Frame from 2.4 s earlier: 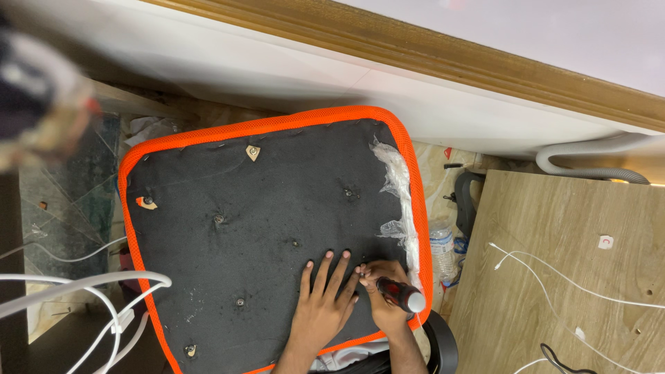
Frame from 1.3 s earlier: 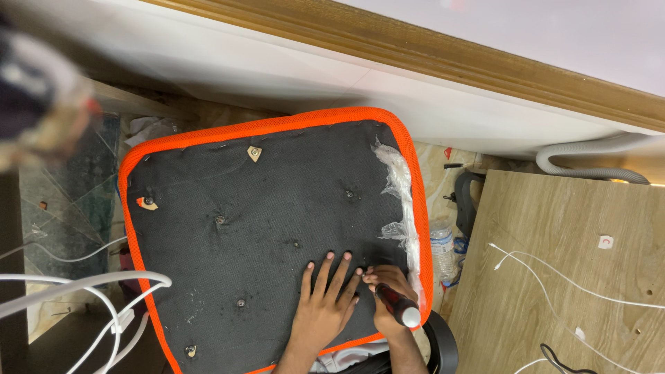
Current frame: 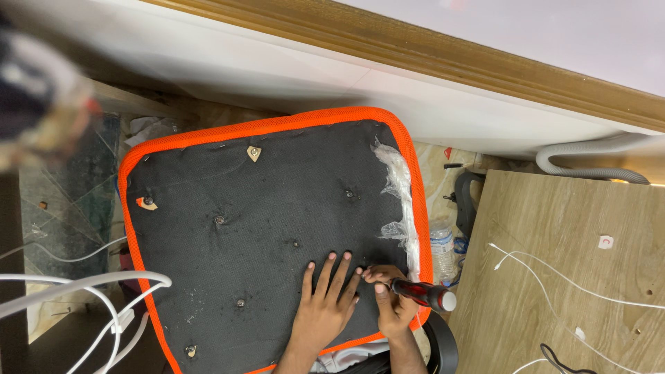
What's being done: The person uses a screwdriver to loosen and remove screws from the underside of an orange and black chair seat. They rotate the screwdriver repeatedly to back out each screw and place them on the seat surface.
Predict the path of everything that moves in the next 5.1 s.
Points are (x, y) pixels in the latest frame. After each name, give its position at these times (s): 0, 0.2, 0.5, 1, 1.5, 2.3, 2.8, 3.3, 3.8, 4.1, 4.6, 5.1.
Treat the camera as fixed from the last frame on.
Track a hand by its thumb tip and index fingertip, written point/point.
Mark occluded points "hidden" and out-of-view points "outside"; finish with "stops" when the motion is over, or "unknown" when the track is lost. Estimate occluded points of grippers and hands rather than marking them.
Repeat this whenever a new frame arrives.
red and black screwdriver: (409, 290) (408, 301) (395, 297) (418, 292) (422, 289) (418, 289) (424, 294) (417, 296) (411, 295) (409, 300) (399, 316) (406, 309)
left hand: (357, 298)/(357, 271) (357, 300)/(357, 272) (357, 299)/(357, 271) (356, 298)/(351, 270) (362, 305)/(364, 278) (359, 304)/(364, 278) (351, 299)/(364, 276) (357, 300)/(364, 276) (366, 316)/(361, 280) (367, 317)/(363, 277) (372, 326)/(364, 280) (373, 329)/(363, 276)

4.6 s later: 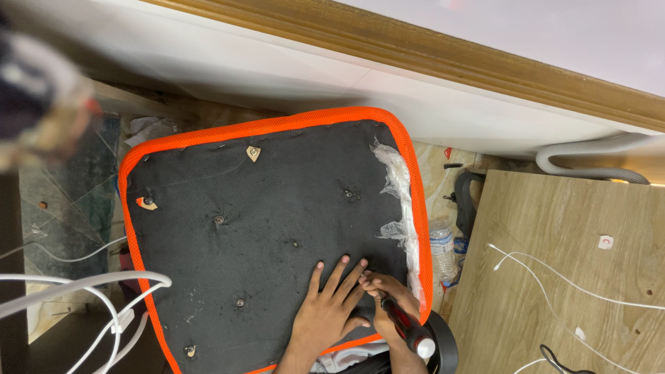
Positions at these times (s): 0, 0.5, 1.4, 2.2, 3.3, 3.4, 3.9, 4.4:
orange and black chair seat: (279, 235) (278, 235) (278, 235) (279, 235) (280, 233) (282, 233) (290, 234) (303, 237)
red and black screwdriver: (399, 316) (406, 309) (409, 301) (397, 313) (448, 285) (441, 301) (419, 308) (423, 313)
dark metal screw: hidden hidden hidden hidden (319, 293) (320, 301) (277, 294) (316, 288)
left hand: (372, 326)/(365, 280) (373, 329)/(364, 276) (369, 322)/(361, 277) (369, 321)/(360, 281) (330, 290)/(334, 283) (335, 297)/(334, 290) (278, 297)/(288, 282) (341, 324)/(313, 278)
right hand: (370, 287)/(375, 282) (375, 284)/(382, 279) (376, 281)/(374, 279) (373, 286)/(372, 287) (404, 283)/(405, 282) (396, 286)/(398, 284) (385, 287)/(382, 287) (388, 290)/(389, 288)

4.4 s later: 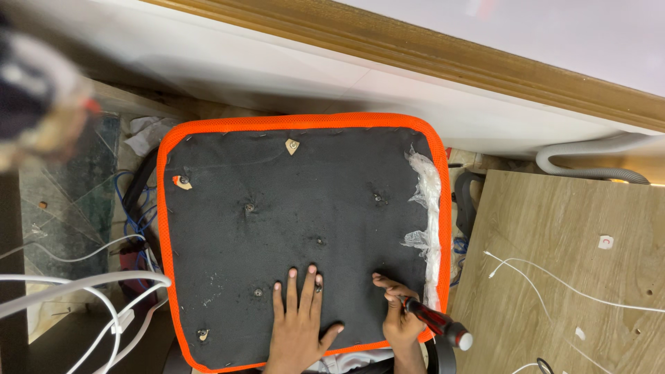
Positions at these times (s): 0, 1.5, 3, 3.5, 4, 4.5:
red and black screwdriver: (424, 313) (433, 313) (435, 328) (432, 289) (426, 296) (344, 336)
dark metal screw: (318, 289) (325, 292) (309, 332) (342, 288) (335, 271) (335, 271)
left hand: (343, 325)/(315, 278) (339, 323)/(325, 283) (309, 353)/(318, 324) (347, 320)/(344, 289) (337, 324)/(340, 307) (316, 346)/(303, 343)
right hand: (390, 290)/(390, 288) (399, 288)/(400, 287) (391, 305)/(395, 303) (394, 295)/(396, 292) (385, 297)/(389, 294) (333, 335)/(327, 334)

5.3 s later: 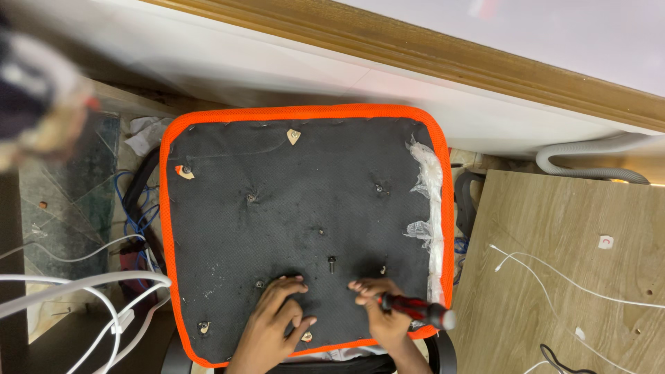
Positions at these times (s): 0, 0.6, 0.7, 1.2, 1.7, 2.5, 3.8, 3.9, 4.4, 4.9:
orange and black chair seat: (306, 231) (313, 238) (314, 239) (313, 251) (311, 259) (307, 264) (307, 262) (307, 262) (313, 267) (317, 272)
red and black screwdriver: (401, 304) (474, 220) (474, 219) (458, 239) (459, 243) (452, 251) (443, 263) (441, 267) (448, 272) (461, 301)
dark metal screw: (378, 188) (378, 188) (378, 188) (397, 210) (392, 218) (385, 220) (385, 217) (386, 217) (391, 223) (395, 231)
left hand: (316, 318)/(295, 323) (367, 269)/(363, 233) (370, 270)/(366, 236) (367, 289)/(366, 253) (365, 299)/(364, 265) (358, 303)/(359, 271) (358, 308)/(358, 273) (358, 308)/(358, 274) (361, 315)/(363, 282) (364, 321)/(366, 287)
right hand: (360, 292)/(364, 292) (426, 206)/(429, 204) (426, 204)/(429, 203) (413, 220)/(416, 220) (414, 227)/(415, 223) (437, 253)/(489, 238) (432, 270)/(444, 250) (433, 277)/(441, 254) (443, 285)/(445, 257) (451, 318)/(446, 291)

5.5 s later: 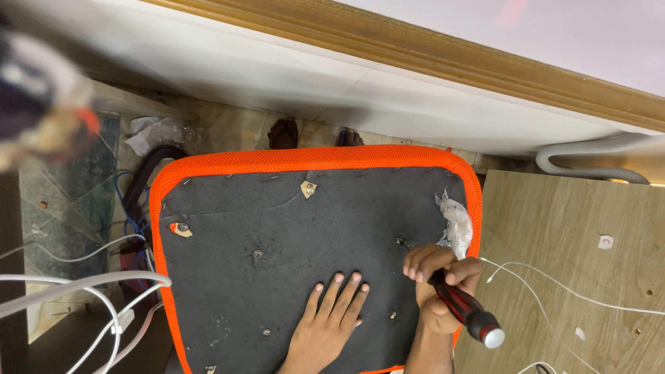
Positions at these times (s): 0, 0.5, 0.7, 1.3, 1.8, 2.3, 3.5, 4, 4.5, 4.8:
red and black screwdriver: (450, 294) (455, 290) (453, 286) (465, 305) (477, 280) (457, 286) (439, 281) (455, 269) (453, 252) (422, 270)
right hand: (444, 312)/(446, 280) (459, 303)/(444, 277) (444, 297)/(469, 269) (455, 328)/(462, 296) (471, 291)/(476, 273) (455, 302)/(463, 253) (390, 246)/(414, 242) (405, 238)/(414, 240) (404, 245)/(411, 228) (397, 237)/(404, 239)

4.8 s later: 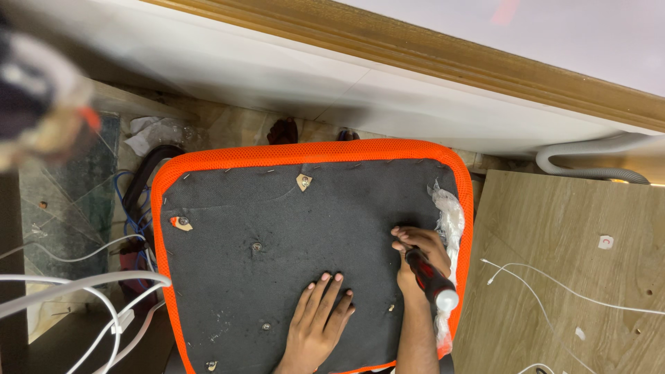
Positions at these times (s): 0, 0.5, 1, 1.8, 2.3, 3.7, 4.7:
red and black screwdriver: (422, 268) (442, 268) (455, 258) (460, 261) (447, 254) (456, 256) (461, 255)

